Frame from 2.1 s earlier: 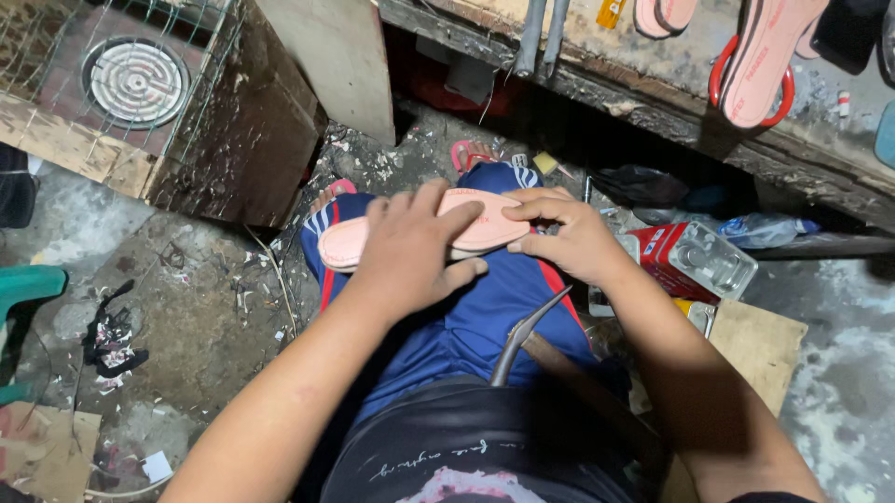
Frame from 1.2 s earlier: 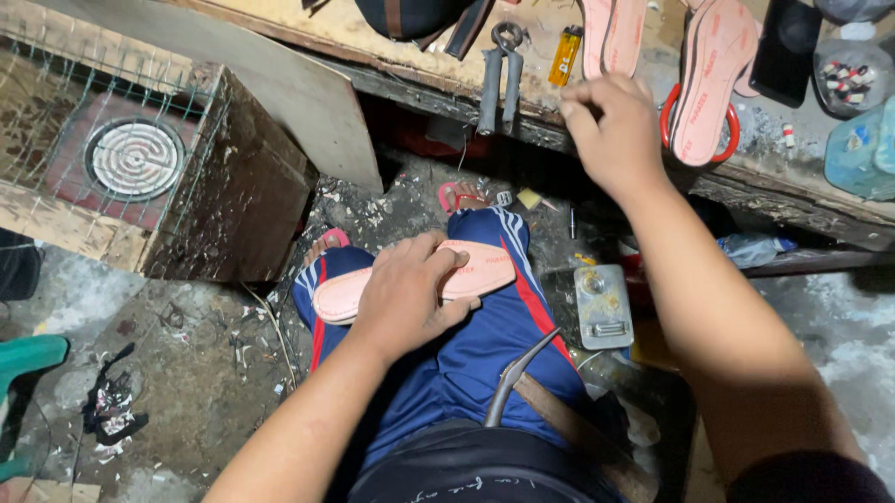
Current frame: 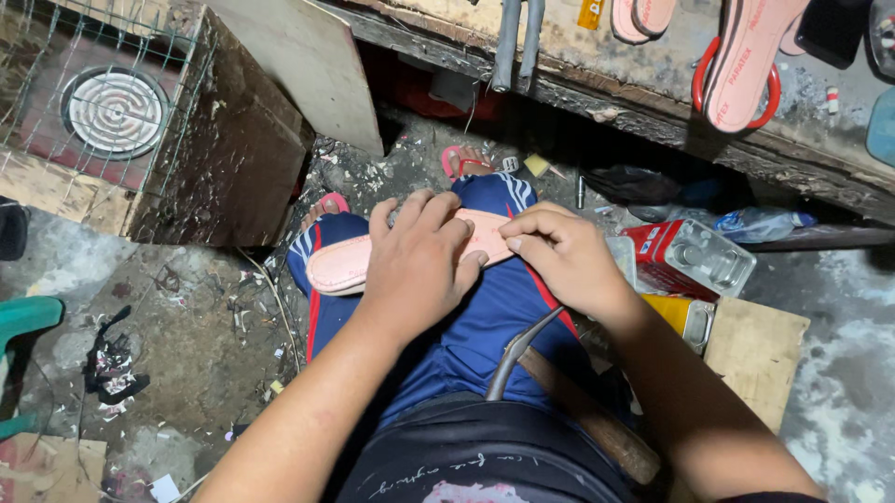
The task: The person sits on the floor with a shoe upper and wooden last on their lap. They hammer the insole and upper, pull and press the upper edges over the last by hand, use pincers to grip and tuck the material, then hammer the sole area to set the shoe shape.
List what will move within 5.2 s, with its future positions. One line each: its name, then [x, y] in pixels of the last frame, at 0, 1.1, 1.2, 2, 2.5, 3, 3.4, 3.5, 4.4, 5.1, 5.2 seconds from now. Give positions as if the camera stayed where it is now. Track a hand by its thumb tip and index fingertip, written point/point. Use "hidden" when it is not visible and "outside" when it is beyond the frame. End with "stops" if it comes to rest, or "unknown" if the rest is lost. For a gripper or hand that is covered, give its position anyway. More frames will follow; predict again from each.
wooden shoe last with pink insole: [413, 253] [409, 255] [409, 256] [415, 254] [416, 254] [416, 253] [415, 254] [416, 254] [406, 253] [393, 338] [396, 338]
wooden-handled cobbler's hammer: [571, 398] [571, 398] [571, 398] [594, 307] [567, 277] [556, 271] [627, 280] [625, 281] [593, 253] [531, 277] [533, 277]
left hand: [477, 263]/[463, 236] [484, 248]/[476, 235] [484, 245]/[476, 232] [484, 244]/[476, 241] [486, 247]/[476, 244] [487, 279]/[474, 237] [488, 276]/[466, 221] [488, 276]/[466, 223] [455, 284]/[462, 222] [357, 331]/[442, 261] [360, 335]/[443, 268]
right hand: [516, 241]/[507, 233] [503, 241]/[488, 227] [501, 245]/[488, 230] [573, 357]/[578, 339] [545, 322]/[548, 311] [547, 321]/[549, 307] [574, 315]/[573, 294] [567, 310]/[565, 290] [581, 301]/[576, 292] [540, 318]/[559, 274] [546, 318]/[564, 274]

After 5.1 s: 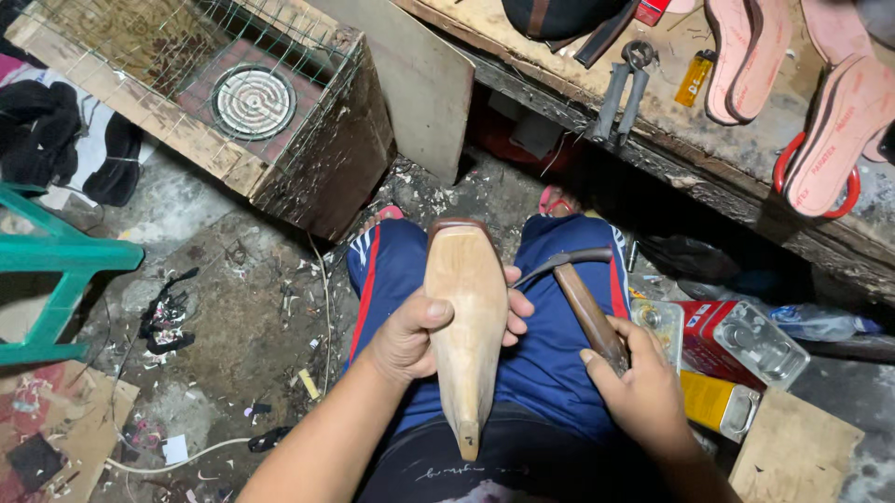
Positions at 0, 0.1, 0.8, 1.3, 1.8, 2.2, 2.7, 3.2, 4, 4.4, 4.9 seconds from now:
wooden shoe last with pink insole: [466, 324] [467, 326] [444, 255] [424, 252] [445, 276] [413, 315] [350, 291] [367, 273] [306, 267] [304, 261] [326, 246]
wooden-handled cobbler's hammer: [587, 310] [588, 312] [632, 356] [603, 369] [554, 312] [518, 322] [472, 323] [470, 306] [467, 301] [491, 290] [493, 301]
left hand: [444, 305]/[518, 271] [445, 310]/[517, 277] [397, 203]/[445, 210] [416, 227]/[435, 214] [428, 301]/[396, 220] [394, 297]/[397, 211] [351, 295]/[345, 244] [342, 246]/[377, 219] [250, 240]/[234, 213] [252, 241]/[235, 207] [298, 216]/[285, 183]
right hand: [586, 354]/[611, 317] [590, 356]/[614, 319] [575, 389]/[579, 363] [560, 391]/[568, 382] [524, 340]/[523, 318] [500, 348]/[495, 330] [482, 364]/[480, 320] [486, 350]/[477, 290] [486, 331]/[486, 279] [495, 332]/[504, 284] [493, 325]/[491, 289]

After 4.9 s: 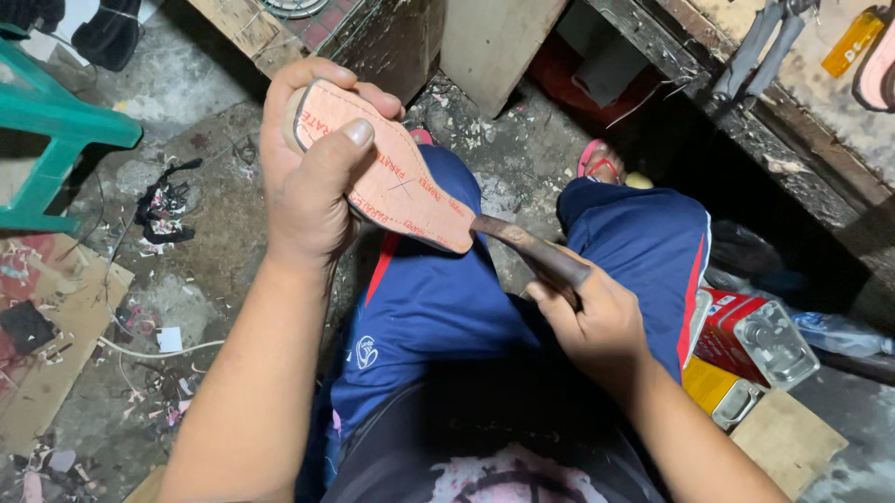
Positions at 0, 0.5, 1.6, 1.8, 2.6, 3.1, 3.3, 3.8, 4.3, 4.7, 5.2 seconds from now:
wooden shoe last with pink insole: [382, 170] [385, 167] [389, 173] [393, 173] [395, 200] [387, 203] [365, 200] [371, 205] [433, 217] [521, 193] [485, 215]
wooden-handled cobbler's hammer: [548, 265] [547, 268] [576, 286] [547, 278] [526, 261] [561, 262] [639, 197] [820, 35] [826, 64] stops
left hand: [357, 129]/[343, 82] [356, 127]/[348, 79] [360, 137]/[357, 77] [366, 140]/[362, 80] [394, 179]/[354, 140] [370, 181]/[329, 133] [378, 216]/[307, 136] [327, 192]/[360, 170] [378, 192]/[406, 160] [470, 175]/[529, 172] [455, 178]/[514, 201]
right hand: [537, 287]/[541, 249] [541, 300]/[541, 257] [546, 300]/[546, 257] [539, 302]/[537, 259] [527, 296]/[540, 250] [550, 292]/[570, 236] [630, 257]/[669, 199] [805, 100]/[850, 61] [675, 186]/[657, 195] [547, 311]/[540, 253] [546, 302]/[528, 281]

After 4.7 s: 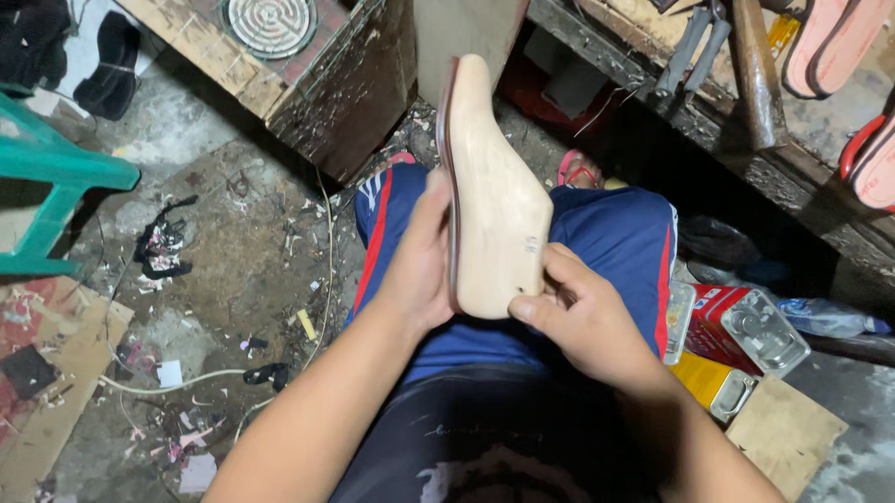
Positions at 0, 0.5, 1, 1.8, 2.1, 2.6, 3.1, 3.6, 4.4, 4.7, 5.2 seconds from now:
wooden shoe last with pink insole: [489, 196] [462, 222] [524, 303] [520, 269] [448, 235] [188, 150] [250, 49] [258, 54] [260, 29] [255, 37] [168, 158]
left hand: [438, 182]/[496, 177] [430, 189]/[490, 207] [476, 334]/[544, 332] [442, 335]/[469, 293] [375, 303]/[412, 278] [175, 183]/[188, 182] [225, 91]/[241, 89] [231, 91]/[252, 92] [243, 56]/[248, 52] [228, 68]/[241, 67] [156, 195]/[164, 178]
right hand: [523, 305]/[514, 252] [527, 301]/[510, 283] [607, 256]/[570, 199] [597, 234]/[604, 214] [599, 247]/[596, 224] [599, 259]/[608, 244] [586, 251]/[597, 233] [591, 259]/[602, 242] [595, 259]/[606, 249] [598, 255]/[606, 249] [554, 239]/[561, 229]

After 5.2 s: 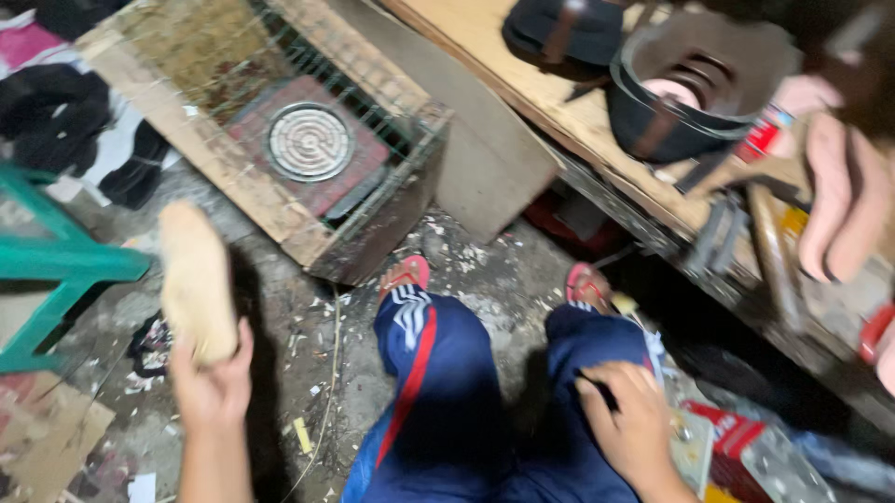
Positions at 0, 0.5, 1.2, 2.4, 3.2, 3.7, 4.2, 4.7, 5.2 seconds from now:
wooden shoe last with pink insole: [197, 284] [374, 357] [529, 401] [547, 394] stops
stack of black shoe uppers with brown trim: [692, 87] [692, 87] [692, 87] [746, 83] [829, 152] [668, 338] [589, 379] [581, 387] [473, 337]
stack of black shoe uppers with brown trim: [562, 31] [562, 31] [562, 31] [562, 31] outside [571, 87] stops
left hand: [180, 324]/[187, 299] [316, 438]/[353, 385] [452, 407]/[439, 357] [424, 307]/[401, 276] [558, 76]/outside [551, 310]/[581, 303] [516, 374]/[553, 344] [565, 462]/[604, 402] [395, 328]/[449, 284]
right hand: [584, 385]/[591, 375] [572, 369]/[560, 344] [591, 428]/[593, 368] [740, 143]/[761, 119] [768, 283]/[777, 265] [701, 426]/[680, 385] outside/[654, 385] [612, 493]/[651, 464] outside

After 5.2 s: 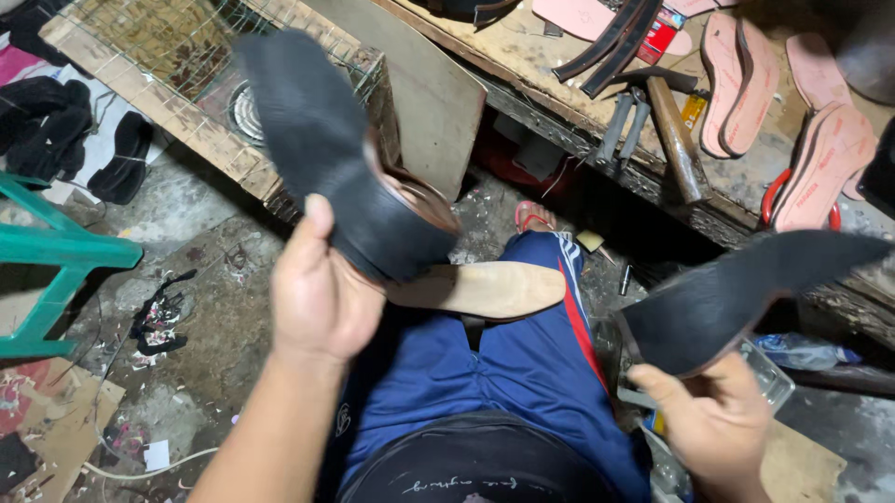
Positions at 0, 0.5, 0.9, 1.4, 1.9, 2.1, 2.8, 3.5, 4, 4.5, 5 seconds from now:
stack of black shoe uppers with brown trim: [350, 168] [505, 243] [608, 269] [795, 421] [829, 486] [840, 487] [840, 476] [840, 455] stops
stack of black shoe uppers with brown trim: [461, 8] [461, 8] [461, 8] [461, 8] [461, 8] [461, 8] outside [599, 222] [589, 290] [569, 336] [552, 338]
left hand: [313, 203]/[362, 169] [388, 241]/[447, 220] [429, 214]/[483, 216] [497, 266]/[536, 292] [485, 275]/[515, 292] [472, 250]/[498, 255] [445, 15]/outside [502, 326]/[520, 291] [488, 336]/[489, 288] [491, 364]/[480, 315] [461, 337]/[465, 308]
right hand: [636, 374]/[658, 357] [516, 384]/[538, 360] [590, 414]/[639, 333] [721, 410]/[799, 407] [719, 423]/[799, 445] [736, 419]/[795, 435] [549, 363]/[551, 362] [601, 348]/[611, 298] [594, 353]/[564, 327] [702, 344]/[645, 318] [672, 350]/[634, 330]

